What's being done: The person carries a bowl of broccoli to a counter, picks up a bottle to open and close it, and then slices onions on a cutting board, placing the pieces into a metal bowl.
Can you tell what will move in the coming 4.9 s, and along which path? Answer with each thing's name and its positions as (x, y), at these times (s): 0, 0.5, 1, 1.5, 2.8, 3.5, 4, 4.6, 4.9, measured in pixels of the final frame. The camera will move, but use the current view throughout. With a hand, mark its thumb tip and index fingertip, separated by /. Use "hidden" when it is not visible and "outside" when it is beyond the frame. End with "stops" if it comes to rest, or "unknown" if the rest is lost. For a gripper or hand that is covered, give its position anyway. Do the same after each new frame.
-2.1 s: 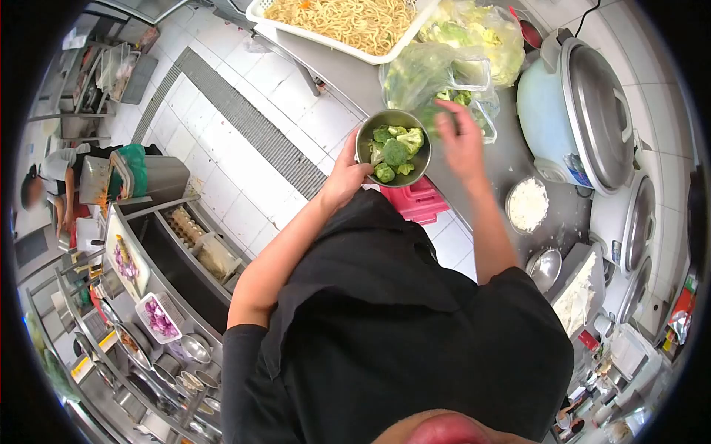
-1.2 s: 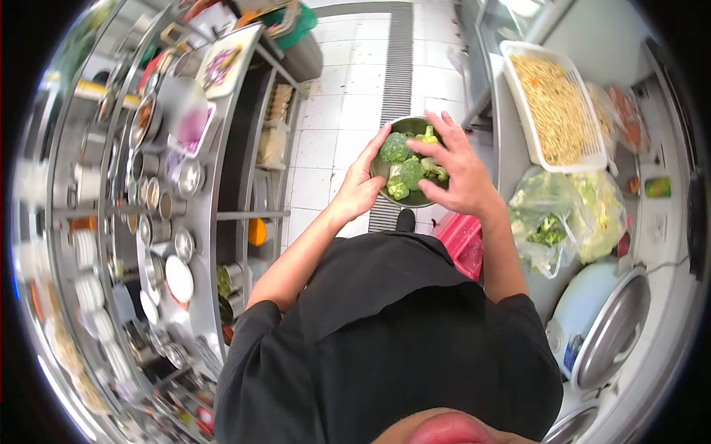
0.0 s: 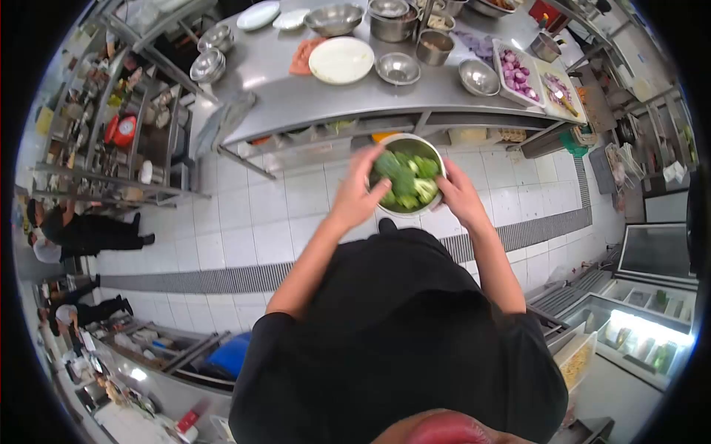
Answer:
steel bowl of broccoli: (407, 174) (304, 166) (280, 82) (268, 39) stops
broccoli floret: hidden hidden hidden hidden (272, 19) (394, 362) hidden hidden hidden
left hand: (387, 184)/(384, 145) (294, 186)/(261, 159) (245, 256)/(234, 250) (273, 269)/(264, 269) (284, 260)/(278, 264) (399, 374)/(395, 373) (490, 427)/(498, 428) outside unknown
right hand: (437, 176)/(429, 161) (331, 153)/(319, 142) (289, 85)/(290, 78) (252, 85)/(258, 81) (265, 15)/(264, 15) (277, 243)/(275, 254) (317, 367)/(319, 359) (295, 424)/(289, 428) (253, 418)/(246, 419)

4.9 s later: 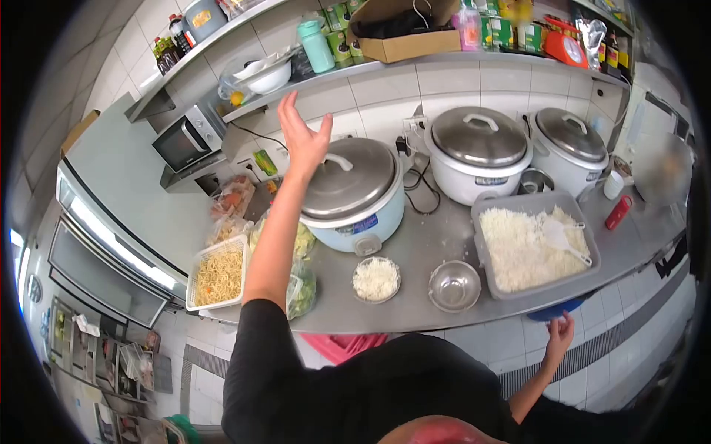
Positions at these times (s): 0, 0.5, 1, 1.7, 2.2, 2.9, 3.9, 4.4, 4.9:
mint green bottle: (318, 52) (314, 45) (311, 53) (470, 281) (474, 312) (488, 320) (529, 309) (541, 314) (544, 319)
mint green bottle lid: (309, 29) (308, 31) (299, 30) (509, 269) (523, 314) (536, 314) (582, 383) (588, 404) (589, 395)
left hand: (329, 112)/(295, 89) (327, 53)/(312, 47) (331, 50)/(307, 56) (475, 331)/(499, 302) (475, 345)/(502, 323) (480, 345)/(509, 326) (568, 324)/(575, 303) (582, 318)/(590, 298) (589, 327)/(600, 302)
right hand: (554, 318)/(562, 309) (564, 350)/(574, 342) (559, 318)/(571, 309) (477, 278)/(492, 265) (487, 318)/(502, 296) (508, 347)/(507, 313) (551, 409)/(604, 394) (558, 410)/(607, 407) (557, 409)/(605, 404)

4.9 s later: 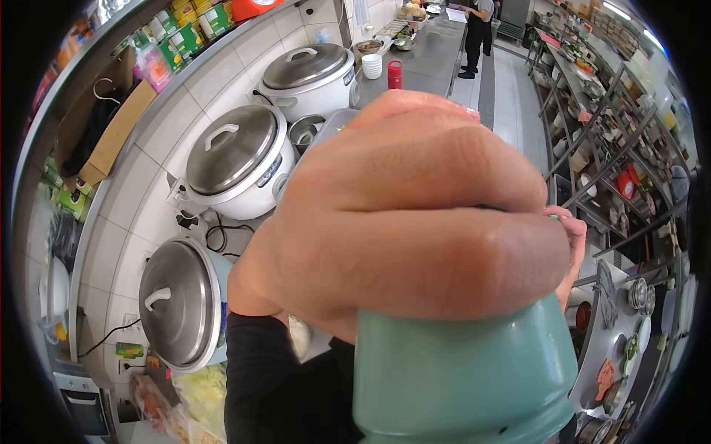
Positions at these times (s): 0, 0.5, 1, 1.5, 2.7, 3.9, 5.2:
mint green bottle: (462, 355) (460, 354) (446, 305) (408, 266) (389, 254) (326, 239) hidden
mint green bottle lid: (554, 244) (549, 244) (543, 245) (434, 249) (402, 222) (338, 206) hidden
left hand: (526, 280)/(522, 254) (538, 268)/(547, 244) (462, 265)/(465, 232) (423, 284)/(415, 223) (406, 272)/(378, 215) (334, 252)/(292, 207) (267, 218)/(229, 230)
right hand: (531, 265)/(563, 212) (519, 263)/(556, 210) (517, 285)/(563, 212) (432, 276)/(413, 221) (407, 261)/(377, 209) (382, 252)/(362, 190) (523, 387)/(527, 376)

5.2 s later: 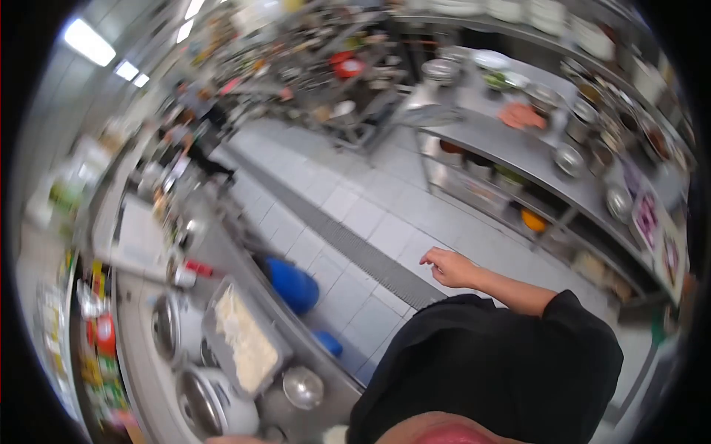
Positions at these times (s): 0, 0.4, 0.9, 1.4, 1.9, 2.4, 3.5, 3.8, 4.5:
yellow-handled kitchen knife: hidden (671, 256) (671, 256) (671, 256) (670, 247) (671, 249) (666, 246) (668, 247) (668, 241)
peeled red onion: hidden hidden hidden hidden (653, 216) (671, 221) (671, 251) stops
left hand: (213, 413)/(209, 432) (538, 247)/(542, 239) (638, 281)/(635, 292) (651, 222)/(655, 217) (654, 221)/(655, 212) (672, 223)/(670, 213) (669, 257)/(671, 251) stops
right hand: (449, 262)/(437, 257) (544, 222)/(542, 214) (653, 257)/(656, 247) (656, 309)/(663, 302) (672, 275)/(674, 261) (673, 271)/(673, 271) (669, 270)/(669, 268) stops

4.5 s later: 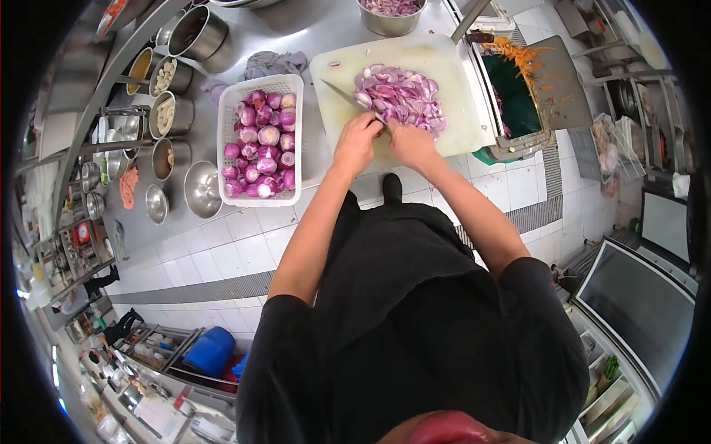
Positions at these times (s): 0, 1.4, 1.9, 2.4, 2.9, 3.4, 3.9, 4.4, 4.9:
yellow-handled kitchen knife: (355, 102) (375, 145) (365, 118) (353, 117) (360, 111) (356, 111) (351, 110) (375, 107) (372, 112)
peeled red onion: (377, 125) (366, 111) (361, 142) (369, 140) (356, 138) (370, 129) (368, 126) hidden hidden
left hand: (375, 132)/(378, 126) (374, 108)/(366, 90) (364, 141)/(359, 133) (368, 139)/(367, 132) (352, 134)/(355, 128) (367, 132)/(370, 128) (354, 129)/(355, 123) (278, 133)/(258, 103) (291, 126)/(275, 111)
right hand: (396, 134)/(395, 127) (394, 161)/(397, 150) (405, 151)/(404, 143) (394, 146)/(393, 140) (396, 145)/(396, 136) (398, 141)/(397, 136) (391, 143)/(390, 135) (409, 138)/(411, 129) (410, 146)/(409, 135)

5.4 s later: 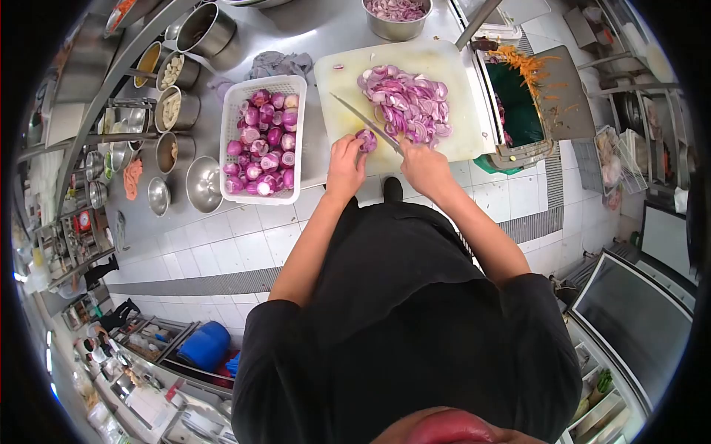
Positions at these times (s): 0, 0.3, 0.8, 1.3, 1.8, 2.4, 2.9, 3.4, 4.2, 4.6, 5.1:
yellow-handled kitchen knife: (368, 122) (357, 130) (369, 114) (361, 110) (367, 117) (366, 121) (359, 120) (348, 136) (371, 116) (363, 115) (356, 109)
peeled red onion: (366, 141) (367, 137) (375, 136) (381, 132) (379, 141) (379, 139) (376, 134) (377, 115) (360, 138) (373, 136) (376, 137)
left hand: (365, 155)/(366, 139) (366, 152)/(364, 135) (374, 141)/(373, 127) (378, 140)/(379, 131) (368, 145)/(376, 136) (371, 144)/(376, 135) (370, 142)/(374, 135) (385, 118)/(381, 103) (361, 130)/(352, 121) (369, 138)/(370, 127) (372, 138)/(375, 131)
right hand: (410, 154)/(408, 143) (401, 163)/(398, 155) (407, 148)/(406, 140) (400, 146)/(401, 139) (401, 150)/(402, 143) (403, 154)/(404, 148) (402, 156)/(400, 148) (396, 169)/(396, 161) (406, 151)/(405, 141) (401, 149)/(399, 140) (396, 146)/(397, 137)

